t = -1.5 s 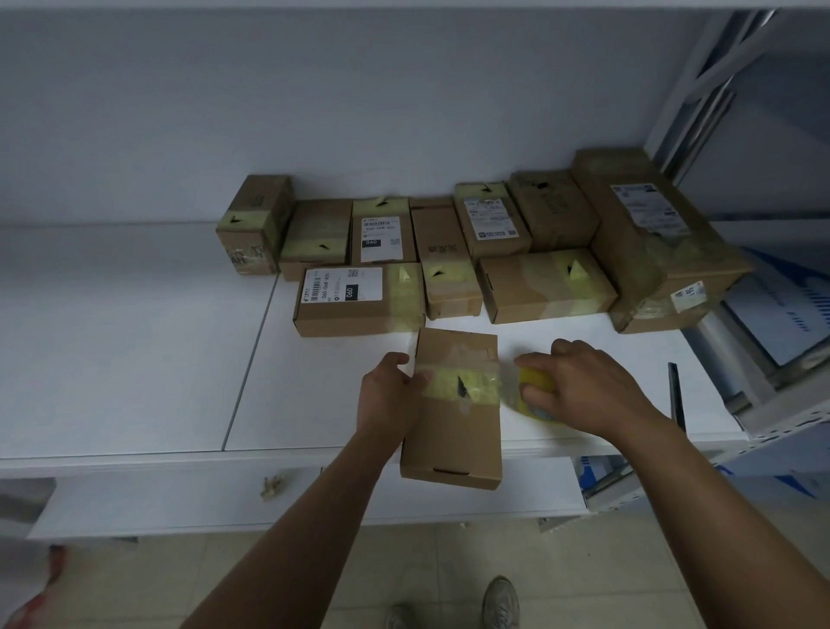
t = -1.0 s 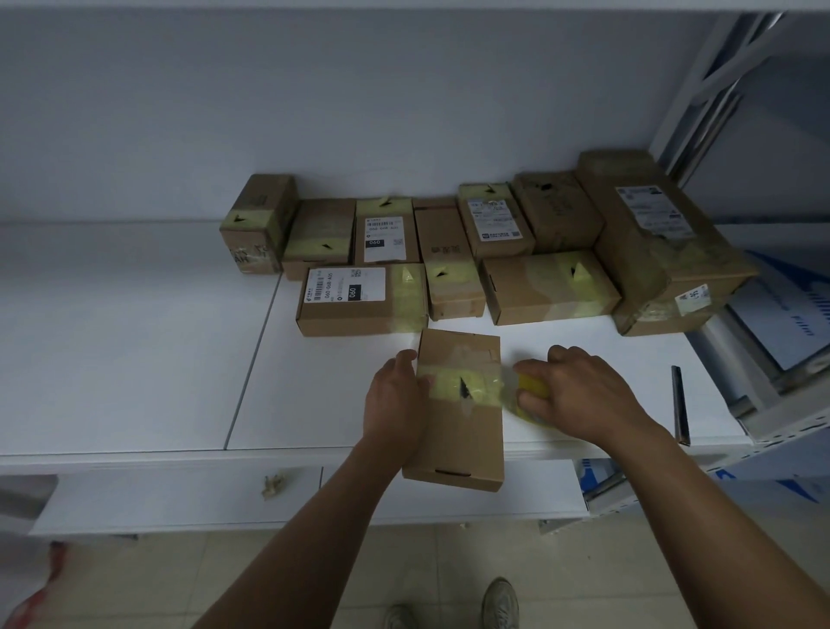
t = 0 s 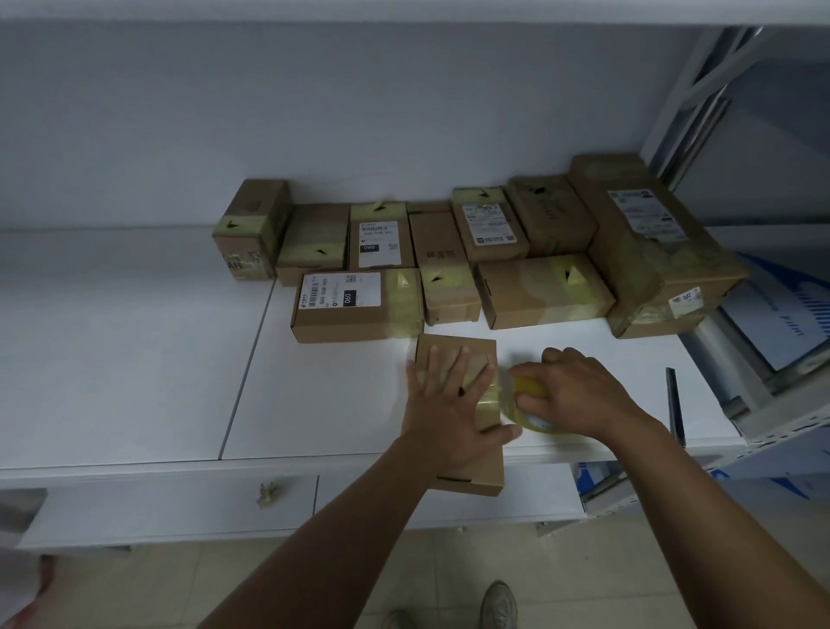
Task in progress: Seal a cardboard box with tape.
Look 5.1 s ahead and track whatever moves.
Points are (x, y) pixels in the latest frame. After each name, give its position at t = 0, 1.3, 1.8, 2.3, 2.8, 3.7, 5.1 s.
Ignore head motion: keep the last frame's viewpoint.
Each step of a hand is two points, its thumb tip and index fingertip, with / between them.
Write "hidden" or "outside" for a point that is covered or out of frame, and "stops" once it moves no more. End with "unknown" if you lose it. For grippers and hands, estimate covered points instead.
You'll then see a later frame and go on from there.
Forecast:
flat cardboard box with yellow tape band: (454, 414) (404, 415) (386, 419) (387, 404) (375, 398) (380, 421) (384, 413)
yellow tape roll: (527, 399) (455, 332) (416, 329) (457, 342) (442, 349) (347, 370) (408, 359)
left hand: (517, 430)/(491, 365) (401, 360)/(405, 328) (410, 392)/(417, 349) (413, 380)/(394, 318) (412, 379)/(390, 311) (363, 414)/(339, 370) (402, 413)/(356, 345)
right hand: (515, 392)/(503, 367) (458, 336)/(482, 297) (417, 347)/(440, 308) (467, 356)/(473, 328) (446, 363)/(458, 329) (358, 383)/(379, 356) (420, 366)/(426, 351)

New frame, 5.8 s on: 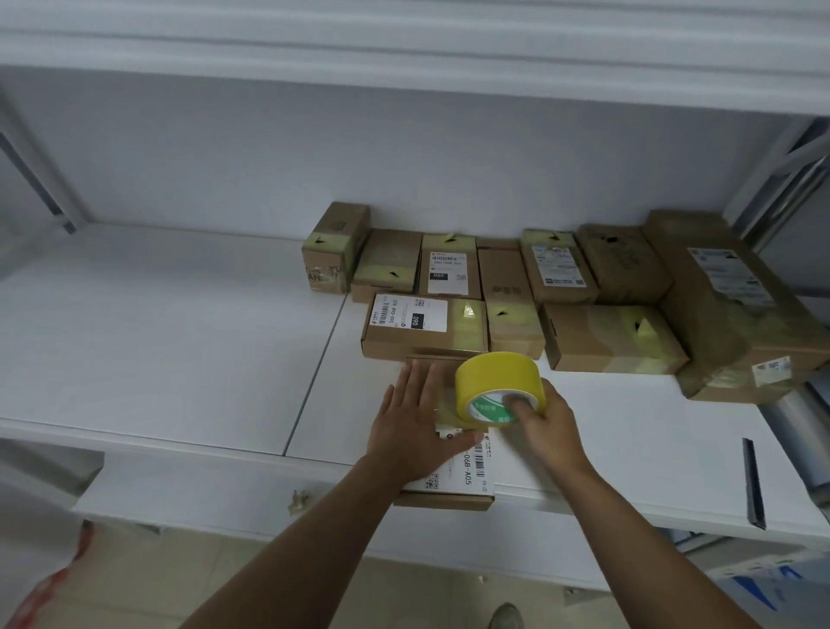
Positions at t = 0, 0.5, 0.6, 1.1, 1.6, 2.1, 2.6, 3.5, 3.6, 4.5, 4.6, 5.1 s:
flat cardboard box with yellow tape band: (445, 436) (448, 434) (447, 434) (448, 432) (451, 431) (452, 430) (425, 437) (401, 440) (401, 438) (401, 429) (400, 427) (409, 437)
yellow tape roll: (499, 389) (491, 388) (494, 388) (535, 402) (531, 405) (532, 404) (460, 354) (455, 354) (456, 356) (476, 366) (475, 366) (402, 371)
left hand: (479, 436)/(436, 363) (484, 432)/(440, 361) (489, 431)/(439, 361) (485, 432)/(454, 363) (489, 431)/(461, 364) (503, 442)/(488, 378) (437, 389)/(416, 346) (440, 392)/(418, 323) (441, 394)/(422, 329) (439, 389)/(432, 335) (435, 400)/(433, 329) (406, 404)/(385, 368)
right hand: (512, 394)/(513, 383) (486, 396)/(486, 411) (489, 396)/(488, 412) (539, 403)/(539, 414) (542, 409)/(544, 415) (538, 406)/(544, 415) (443, 373)/(451, 374) (441, 374)/(449, 369) (445, 376)/(451, 372) (480, 382)/(488, 363) (476, 383)/(486, 366) (403, 386)/(427, 359)

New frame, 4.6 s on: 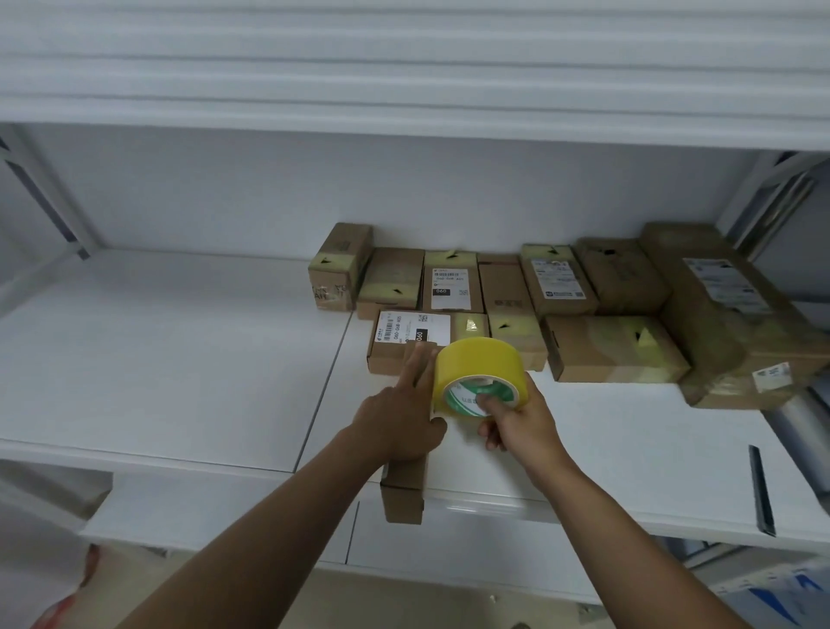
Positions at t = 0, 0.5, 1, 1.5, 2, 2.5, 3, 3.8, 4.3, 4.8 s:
flat cardboard box with yellow tape band: (409, 441) (417, 451) (422, 450) (421, 453) (418, 447) stops
yellow tape roll: (480, 379) (409, 386) (424, 397) (422, 394) (447, 391) (440, 394) (470, 398) (492, 405) (495, 413) (500, 425)
left hand: (442, 414)/(438, 344) (414, 418)/(392, 383) (411, 436)/(393, 382) (434, 443)/(409, 387) (439, 450)/(402, 371) (452, 445)/(402, 367) (457, 446)/(415, 374) (454, 440)/(433, 381) (456, 451)/(431, 385) (471, 455)/(449, 389)
right hand: (482, 396)/(490, 379) (410, 400)/(432, 373) (437, 400)/(451, 371) (421, 406)/(447, 389) (450, 401)/(468, 390) (449, 404)/(462, 392) (470, 411)/(480, 400) (495, 411)/(499, 400) (507, 421)/(514, 412) (510, 431)/(520, 425)

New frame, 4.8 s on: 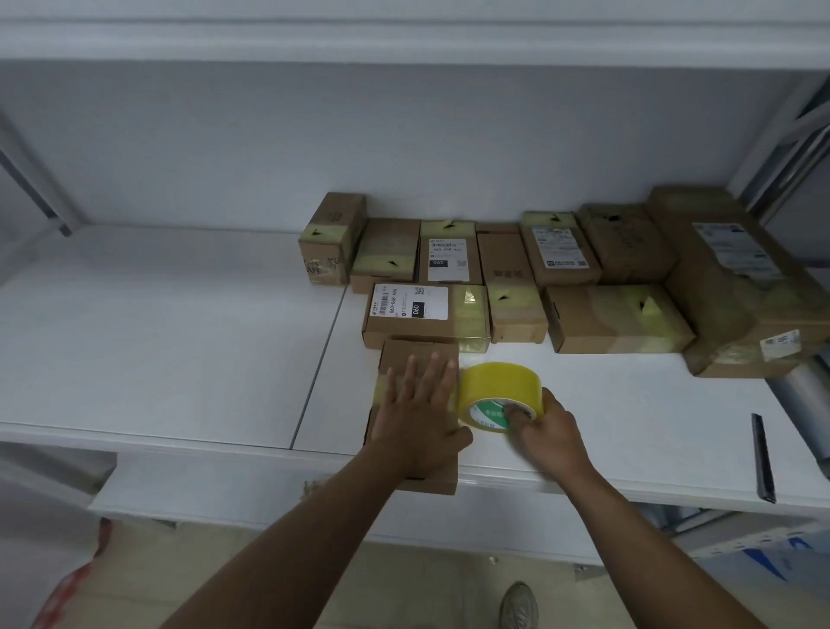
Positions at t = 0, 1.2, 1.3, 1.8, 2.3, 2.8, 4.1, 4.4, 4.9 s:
flat cardboard box with yellow tape band: (415, 416) (408, 421) (408, 422) (433, 426) (434, 426) (434, 424) stops
yellow tape roll: (499, 397) (454, 345) (450, 344) (516, 392) (515, 391) (588, 406) (546, 402) (544, 401) (629, 406)
slim metal utility knife: (763, 458) (763, 458) (763, 458) (763, 458) (763, 458) (763, 458) (660, 384) (592, 380) (655, 365)
left hand: (470, 428)/(447, 361) (429, 373)/(411, 327) (429, 374)/(411, 326) (485, 433)/(464, 364) (488, 420)/(458, 360) (483, 418)/(468, 361) (512, 415)/(493, 385) (510, 427)/(498, 377) (515, 430)/(503, 371)
right hand: (509, 403)/(519, 397) (440, 369)/(439, 375) (441, 368)/(440, 369) (518, 415)/(520, 414) (521, 404)/(527, 395) (608, 420)/(619, 399) (660, 400)/(645, 386) (576, 362)/(585, 370) (618, 372)/(648, 371)

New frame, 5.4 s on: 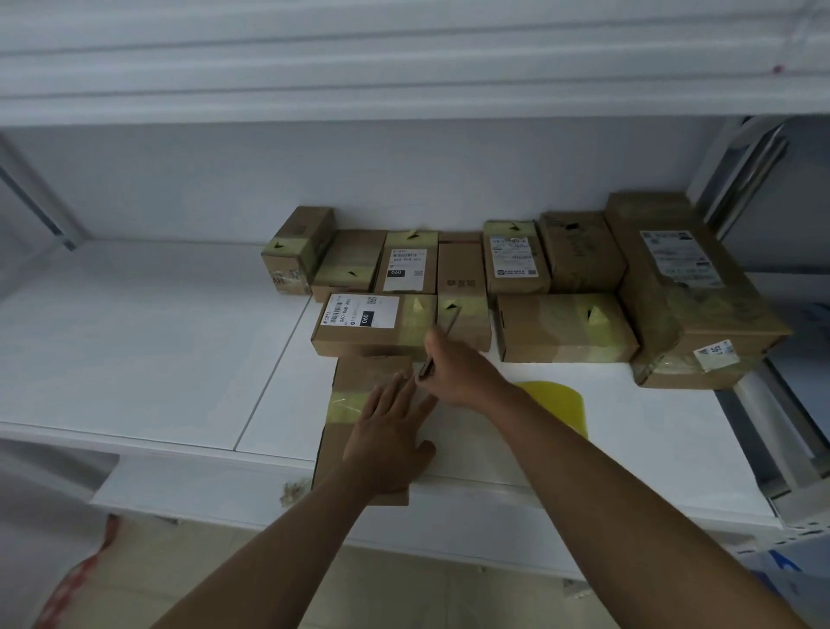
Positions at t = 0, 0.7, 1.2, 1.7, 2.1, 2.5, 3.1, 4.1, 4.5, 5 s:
slim metal utility knife: (438, 344) (411, 336) (467, 310) (456, 318) (469, 327) (434, 309) (435, 307) (417, 322) (439, 312) (465, 317)
left hand: (431, 439)/(436, 384) (414, 438)/(421, 377) (415, 409)/(417, 374) (414, 408)/(418, 376) (413, 408)/(412, 372) (418, 410)/(411, 371) (415, 406)/(409, 366) (417, 412)/(410, 370) (408, 404)/(407, 370) (390, 405)/(378, 376)
right hand: (416, 377)/(429, 352) (399, 344)/(406, 348) (453, 312)/(460, 310) (478, 304)/(454, 314) (475, 305)/(461, 304) (447, 340)/(440, 331) (443, 332)/(446, 344) (444, 326)/(459, 351) (458, 318)/(443, 302) (460, 304)/(451, 316)

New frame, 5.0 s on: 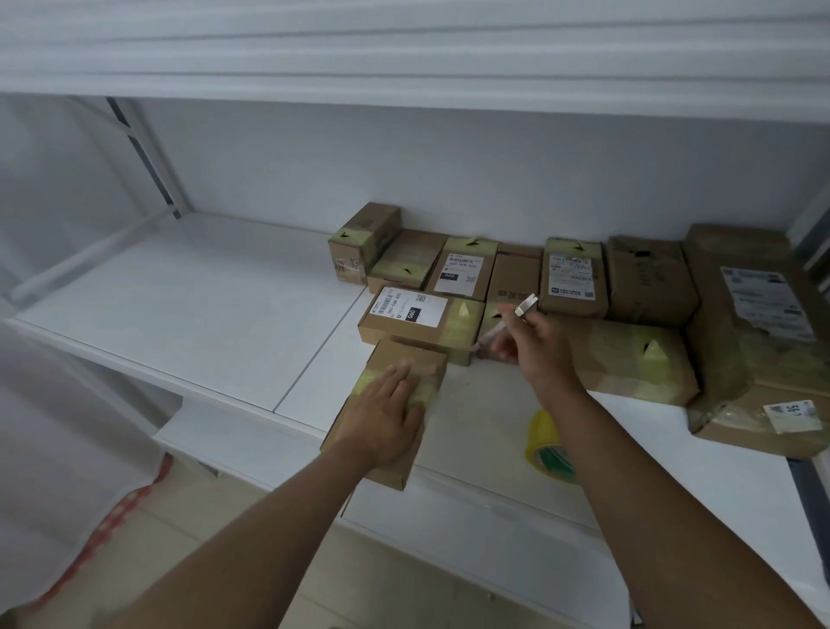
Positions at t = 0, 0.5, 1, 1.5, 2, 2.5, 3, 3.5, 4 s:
flat cardboard box with yellow tape band: (386, 411) (385, 412) (385, 412) (385, 413) (386, 412) (370, 410) stops
slim metal utility knife: (506, 323) (473, 361) (464, 371) (499, 334) (469, 367) (468, 355) (456, 377) (466, 361) (471, 360)
left hand: (419, 398)/(413, 369) (405, 394)/(404, 361) (406, 391)/(403, 360) (415, 392)/(405, 359) (428, 398)/(408, 371) (412, 397)/(391, 376) (419, 400)/(391, 373) (416, 399)/(392, 371) (468, 419)/(457, 405)
right hand: (504, 310)/(492, 321) (476, 338)/(472, 357) (462, 353)/(462, 365) (493, 331)/(486, 336) (457, 398)/(466, 385) (466, 390)/(469, 387) (457, 421)/(454, 395) (456, 410)/(468, 392) (453, 403)/(467, 389)

